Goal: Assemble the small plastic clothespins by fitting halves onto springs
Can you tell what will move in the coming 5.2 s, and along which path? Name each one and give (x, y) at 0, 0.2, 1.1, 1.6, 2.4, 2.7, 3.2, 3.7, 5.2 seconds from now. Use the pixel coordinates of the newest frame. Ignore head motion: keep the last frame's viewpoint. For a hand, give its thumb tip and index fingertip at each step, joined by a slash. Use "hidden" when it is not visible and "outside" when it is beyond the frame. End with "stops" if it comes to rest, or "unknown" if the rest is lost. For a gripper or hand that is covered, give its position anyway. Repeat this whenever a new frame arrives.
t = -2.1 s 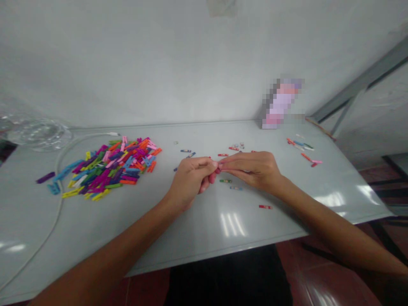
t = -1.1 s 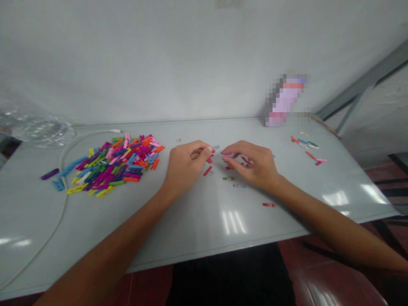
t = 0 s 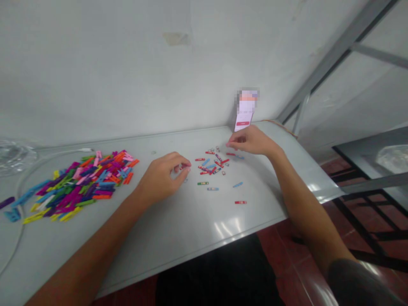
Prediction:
light blue clothespin half: (206, 162) (206, 162) (206, 162) hidden hidden hidden hidden (206, 163) (195, 168)
small metal spring: (186, 181) (188, 178) (195, 166) (204, 178) (199, 175) (198, 174) (180, 159) (189, 160) (192, 169)
left hand: (188, 169)/(190, 169) (188, 181)/(190, 181) (195, 169)/(196, 165) (202, 180)/(203, 180) (197, 176)/(199, 176) (197, 176)/(201, 170) (184, 158)/(180, 156) (191, 161)/(190, 157) (197, 168)/(190, 169)
right hand: (227, 145)/(229, 148) (231, 162)/(231, 161) (219, 161)/(221, 158) (202, 182)/(206, 176) (201, 181)/(199, 177) (200, 180)/(200, 175) (205, 168)/(204, 168) (210, 162)/(205, 161) (199, 172)/(192, 172)

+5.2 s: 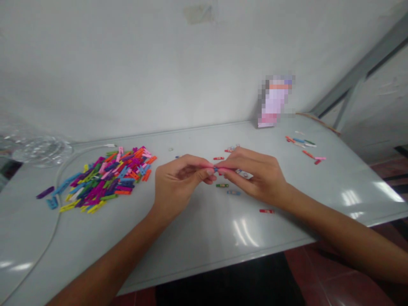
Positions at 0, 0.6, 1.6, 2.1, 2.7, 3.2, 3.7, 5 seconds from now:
right hand: (221, 174)/(213, 174) (221, 173)/(217, 175) (221, 172)/(215, 166) (226, 168)/(218, 165) (223, 175)/(217, 171) (221, 170)/(217, 167) (221, 172)/(217, 164) (218, 172)/(215, 168)

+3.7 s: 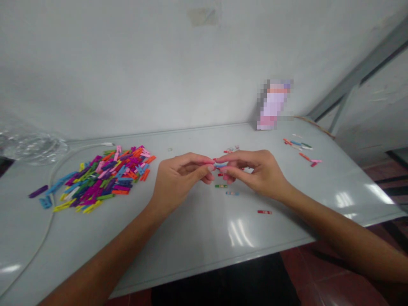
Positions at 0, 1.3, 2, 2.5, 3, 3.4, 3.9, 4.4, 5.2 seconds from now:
left hand: (215, 166)/(213, 166) (217, 169)/(212, 167) (218, 174)/(217, 175) (217, 169)/(209, 168) (217, 171)/(212, 174) (220, 173)/(216, 174) (214, 168)/(213, 167) (216, 166)/(216, 166) (220, 171)/(216, 171)
right hand: (221, 173)/(216, 165) (218, 173)/(215, 169) (220, 170)/(218, 169) (218, 172)/(215, 169) (216, 176)/(214, 175) (217, 175)/(214, 174) (220, 173)/(218, 165) (228, 172)/(219, 172) (219, 169)/(216, 167)

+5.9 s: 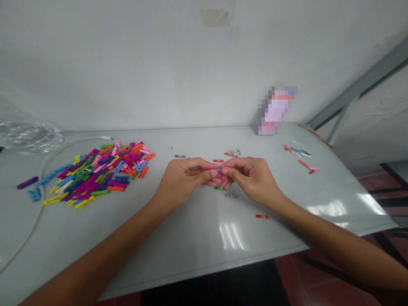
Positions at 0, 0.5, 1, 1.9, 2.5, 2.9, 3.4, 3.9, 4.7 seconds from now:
left hand: (225, 174)/(221, 170) (226, 172)/(220, 169) (226, 175)/(218, 174) (218, 174)/(217, 172) (215, 176)/(214, 173) (216, 177)/(215, 176) (214, 178)/(214, 175) stops

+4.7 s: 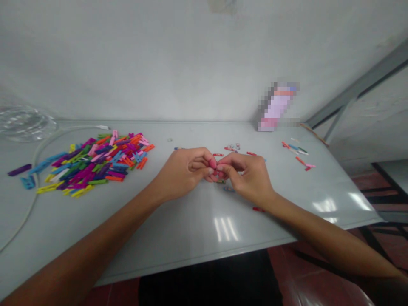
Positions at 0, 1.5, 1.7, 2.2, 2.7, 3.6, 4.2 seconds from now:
light blue clothespin half: hidden (217, 165) (218, 165) (217, 162) (217, 158) (217, 158) (222, 153)
left hand: (214, 173)/(214, 169) (229, 165)/(214, 168) (226, 166)/(215, 168) (224, 165)/(216, 166) (228, 168)/(216, 162) (216, 158)/(215, 157) (215, 157)/(215, 153)
right hand: (220, 165)/(216, 172) (214, 163)/(220, 169) (214, 164)/(219, 169) (218, 163)/(220, 168) (216, 160)/(219, 165) (220, 163)/(219, 164) (226, 159)/(223, 155)

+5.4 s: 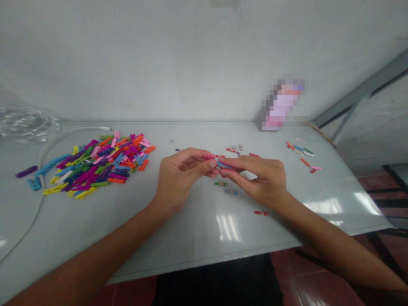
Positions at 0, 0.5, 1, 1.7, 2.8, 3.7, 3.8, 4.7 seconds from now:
small metal spring: (217, 161) (217, 167) (217, 169) (217, 168) hidden hidden hidden (214, 161)
left hand: (220, 163)/(213, 159) (220, 166)/(213, 165) (222, 169)/(216, 169) (226, 170)/(217, 168) (224, 167)/(219, 162) (221, 165)/(216, 163) (219, 163)/(216, 162) (217, 159)/(212, 157)

